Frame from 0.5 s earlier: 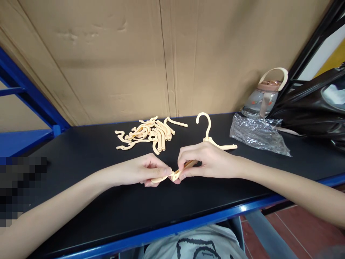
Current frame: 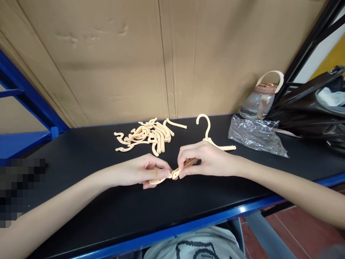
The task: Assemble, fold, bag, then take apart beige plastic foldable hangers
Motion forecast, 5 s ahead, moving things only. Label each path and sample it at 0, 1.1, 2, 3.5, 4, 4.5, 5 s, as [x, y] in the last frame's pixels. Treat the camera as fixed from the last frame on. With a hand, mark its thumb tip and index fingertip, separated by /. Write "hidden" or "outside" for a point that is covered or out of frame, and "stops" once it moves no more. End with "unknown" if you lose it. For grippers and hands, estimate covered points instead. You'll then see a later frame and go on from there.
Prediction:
beige plastic hanger body with hook: [206, 141] [202, 148] [200, 149] [209, 151] [207, 148] [203, 148] [188, 139]
beige curved hanger arm extension: [157, 181] [155, 180] [156, 190] hidden hidden hidden hidden
left hand: [173, 176]/[173, 189] [172, 172]/[156, 187] [175, 183]/[173, 201] [171, 174]/[167, 180] [166, 165]/[164, 172] [164, 164]/[163, 168] [157, 153]/[154, 160]
right hand: [180, 179]/[183, 175] [178, 179]/[180, 174] [177, 188]/[179, 183] [174, 172]/[178, 171] [176, 170]/[174, 161] [179, 166]/[169, 157] [189, 144]/[191, 139]

